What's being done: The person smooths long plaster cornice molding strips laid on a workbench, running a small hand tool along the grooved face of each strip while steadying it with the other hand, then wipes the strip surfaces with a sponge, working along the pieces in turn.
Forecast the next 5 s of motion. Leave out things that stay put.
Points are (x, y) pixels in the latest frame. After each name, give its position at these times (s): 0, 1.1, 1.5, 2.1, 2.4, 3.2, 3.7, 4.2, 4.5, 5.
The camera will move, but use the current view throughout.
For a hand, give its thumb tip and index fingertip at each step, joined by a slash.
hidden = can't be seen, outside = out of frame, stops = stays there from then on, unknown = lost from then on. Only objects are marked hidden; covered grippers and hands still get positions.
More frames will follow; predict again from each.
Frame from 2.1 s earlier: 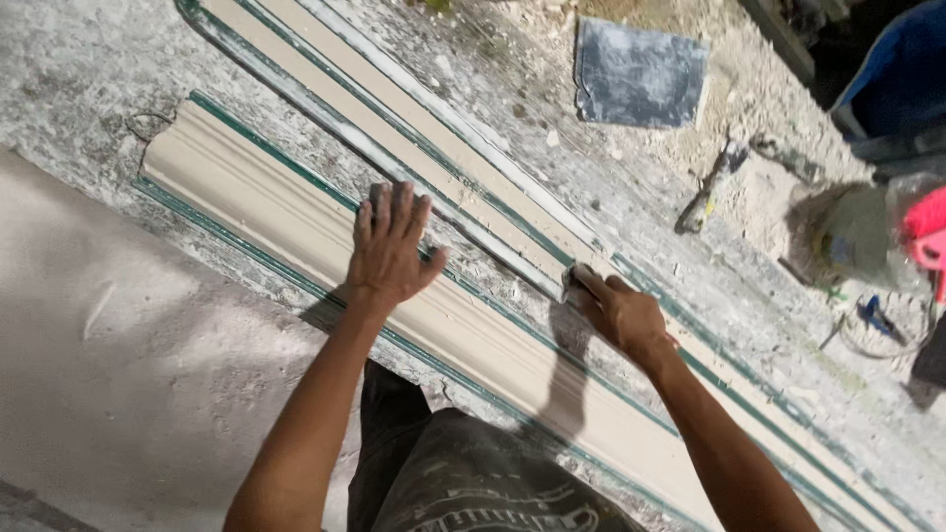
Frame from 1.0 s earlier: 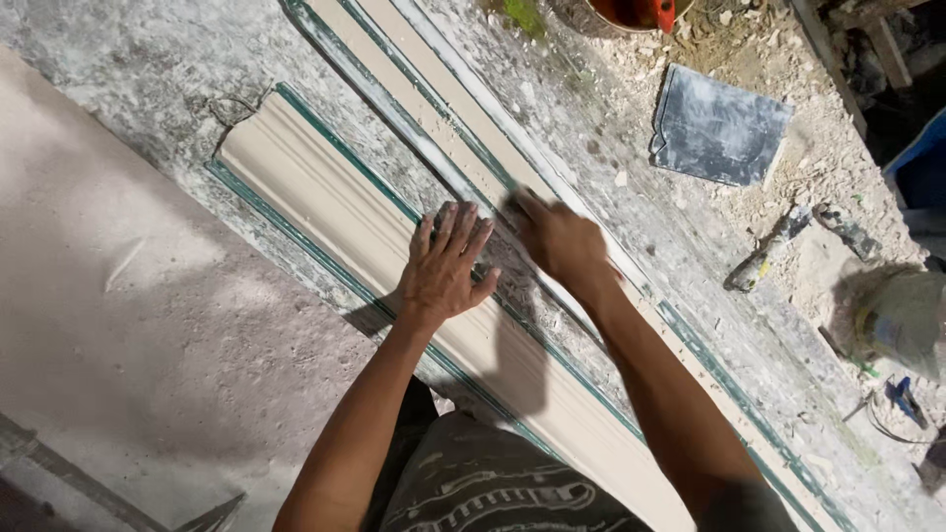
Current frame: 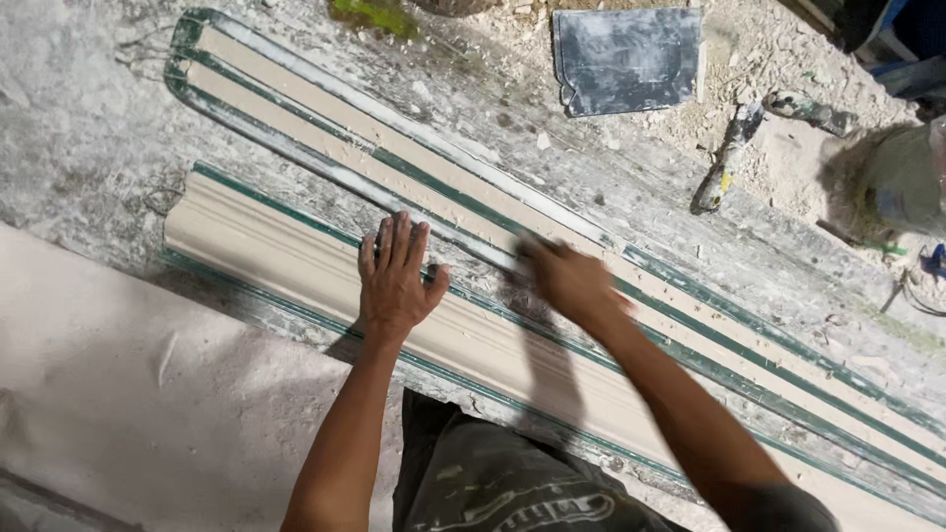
red-handled scraper knife: (562, 267) (510, 285) (762, 427) (580, 272) (616, 277) (597, 240) (375, 92) (659, 264) (688, 330) (624, 288)
left hand: (443, 265)/(422, 222) (413, 278)/(392, 237) (410, 278)/(388, 235) (426, 261)/(407, 221) (435, 254)/(415, 212) (448, 245)/(426, 199) (441, 232)/(414, 194) (452, 240)/(429, 193) (449, 236)/(426, 190) (442, 227)/(420, 180)
right hand: (531, 268)/(515, 237) (495, 274)/(500, 259) (746, 395)/(759, 382) (547, 274)/(538, 245) (575, 275)/(565, 247) (566, 246)/(557, 217) (339, 102)/(332, 93) (635, 266)/(634, 240) (663, 334)/(657, 304) (596, 295)/(589, 268)

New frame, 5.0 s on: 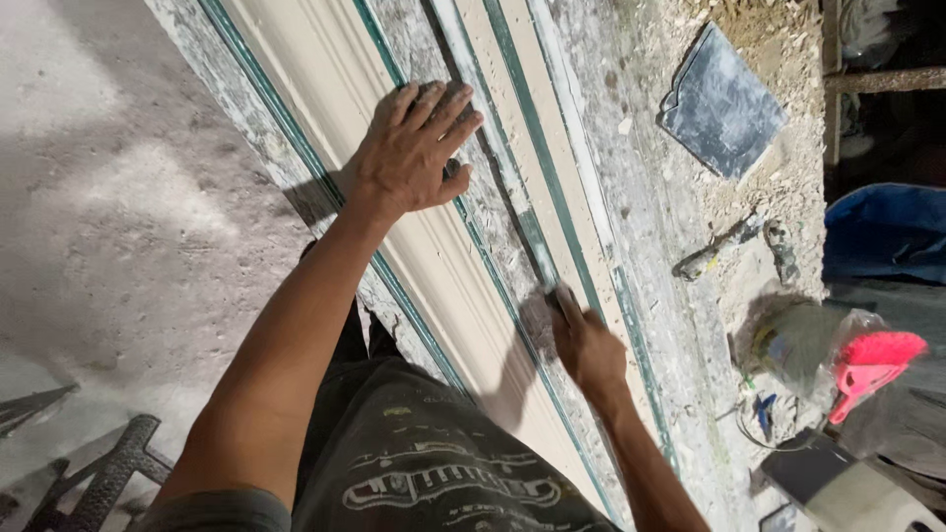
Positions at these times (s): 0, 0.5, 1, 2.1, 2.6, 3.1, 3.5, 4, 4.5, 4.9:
red-handled scraper knife: (576, 322) (552, 244) (533, 201) (514, 150) (494, 99) outside outside outside (539, 130) outside
left hand: (468, 169)/(477, 110) (468, 163)/(473, 104) (467, 165)/(475, 96) (410, 44)/outside (407, 49)/outside (402, 52)/outside (395, 36)/outside (392, 40)/outside (407, 62)/outside (391, 53)/outside
right hand: (552, 315)/(556, 288) (526, 238)/(532, 211) (504, 183)/(511, 160) (478, 119)/(493, 98) (455, 66)/(469, 34) outside outside outside (511, 108)/(523, 79) outside

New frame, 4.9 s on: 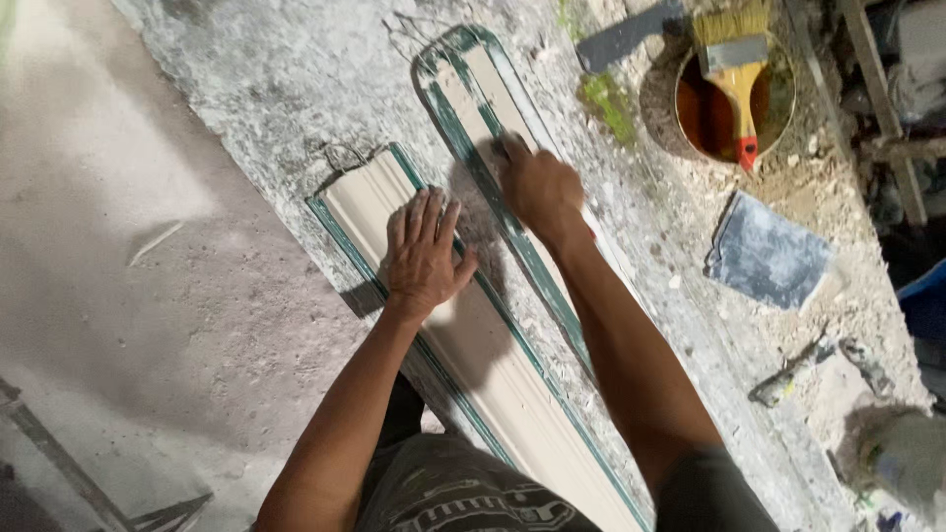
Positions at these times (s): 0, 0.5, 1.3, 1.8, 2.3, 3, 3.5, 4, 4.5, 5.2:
red-handled scraper knife: (535, 174) (515, 150) (516, 209) (585, 346) outside outside (603, 515) (673, 461) (700, 465) (663, 359)
narrow green mold with two plaster strips: (645, 355) (645, 355) (645, 355) (645, 355) outside (635, 523) (671, 524) (683, 484) (685, 465) (668, 444)
left hand: (471, 244)/(454, 194) (481, 257)/(455, 205) (489, 290)/(473, 242) (485, 304)/(466, 245) (466, 280)/(543, 226) (430, 264)/(503, 210) (505, 320)/(502, 239) (513, 351)/(515, 298) (537, 340)/(539, 296) (540, 328)/(546, 283)
right hand: (497, 160)/(505, 140) (481, 129)/(488, 115) (485, 183)/(500, 153) (561, 309)/(566, 296) outside outside (605, 501)/(621, 485) (648, 440)/(653, 415) (668, 449)/(671, 419) (633, 345)/(629, 327)

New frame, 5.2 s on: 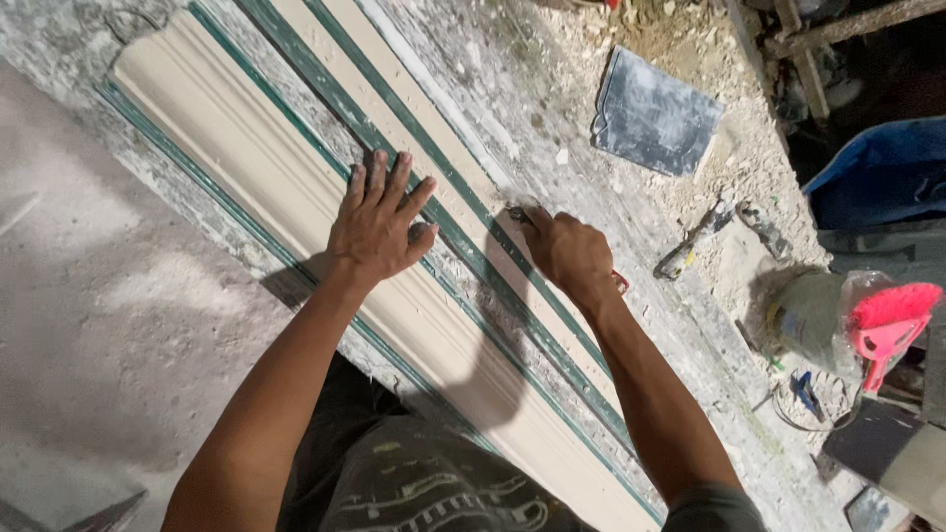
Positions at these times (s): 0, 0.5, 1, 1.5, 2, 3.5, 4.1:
red-handled scraper knife: (562, 245) (550, 218) (570, 226) (699, 421) (615, 326) (543, 255) (537, 233)
left hand: (428, 228)/(429, 178) (433, 229)/(433, 177) (432, 232)/(433, 178) (427, 236)/(426, 183) (426, 241)/(423, 186) (434, 251)/(432, 197) outside
right hand: (529, 235)/(527, 220) (513, 211)/(517, 191) (538, 206)/(537, 203) (680, 396)/(679, 398) (584, 321)/(583, 299) (503, 233)/(506, 213) (498, 220)/(508, 193)

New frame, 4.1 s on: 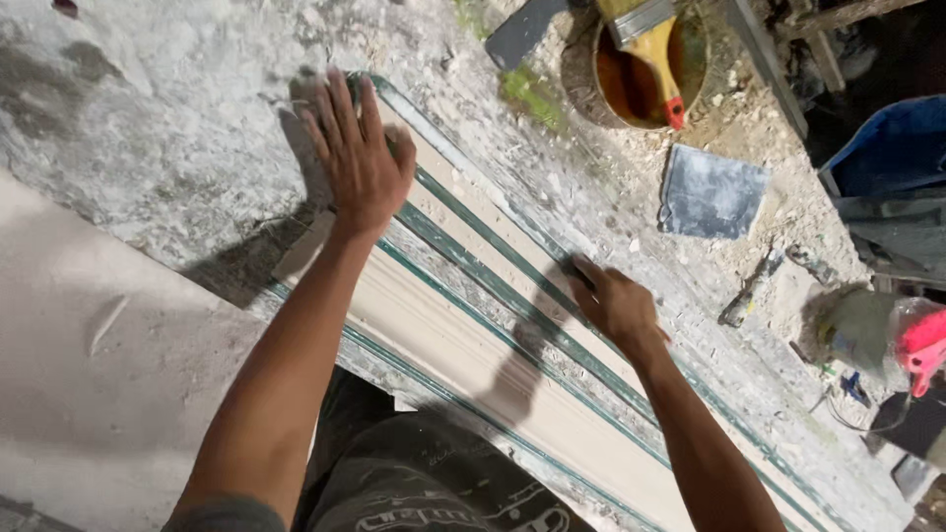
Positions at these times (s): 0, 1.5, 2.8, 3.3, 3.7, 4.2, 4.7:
red-handled scraper knife: (609, 296) (534, 213) (453, 108) (448, 109) (638, 324) (599, 287) (681, 418)
left hand: (404, 118)/(364, 68) (387, 103)/(360, 50) (387, 107)/(353, 64) (395, 126)/(362, 74) (381, 132)/(357, 94) (362, 136)/(337, 95) (341, 138)/(308, 92)
right hand: (572, 287)/(575, 259) (486, 196)/(489, 173) (399, 103)/(405, 86) (411, 111)/(410, 104) (624, 314)/(631, 318) (563, 282)/(547, 259) (663, 397)/(666, 390)

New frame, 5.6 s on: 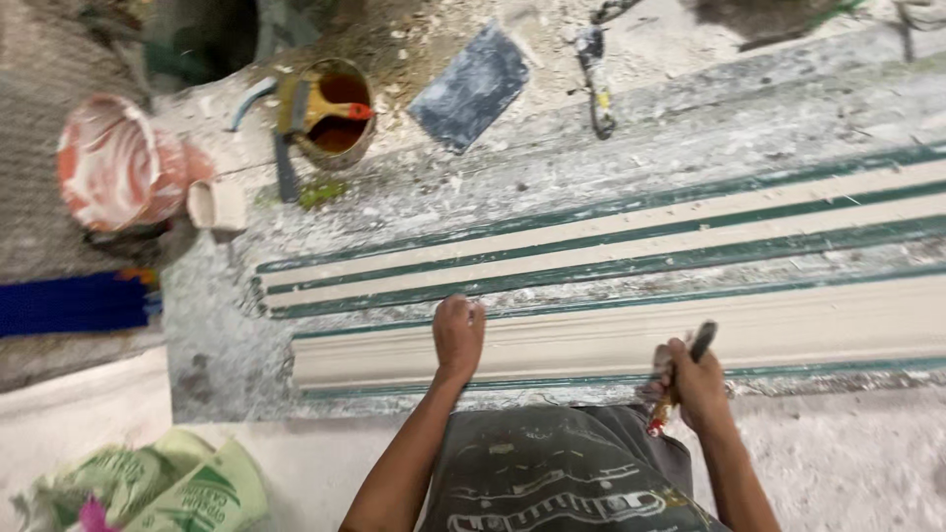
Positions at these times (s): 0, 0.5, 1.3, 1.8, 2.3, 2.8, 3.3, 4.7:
red-handled scraper knife: (680, 378) (582, 315) (356, 301) (341, 322) (371, 293) (445, 299) (408, 338) (795, 195)
narrow green mold with two plaster strips: (606, 239) (606, 239) (606, 239) (543, 241) (544, 252) (568, 248) (572, 245) (715, 212)
left hand: (481, 307)/(471, 312) (452, 355)/(444, 344) (299, 304)/(276, 290) (294, 292)/(278, 273) (296, 302)/(286, 288) (326, 303)/(324, 275) (320, 301)/(311, 273) (428, 254)/(433, 237)
right hand: (670, 344)/(668, 360) (570, 317)/(563, 288) (348, 310)/(328, 298) (326, 326)/(315, 309) (354, 297)/(342, 284) (428, 290)/(431, 271) (393, 341)/(409, 323) (789, 171)/(782, 193)

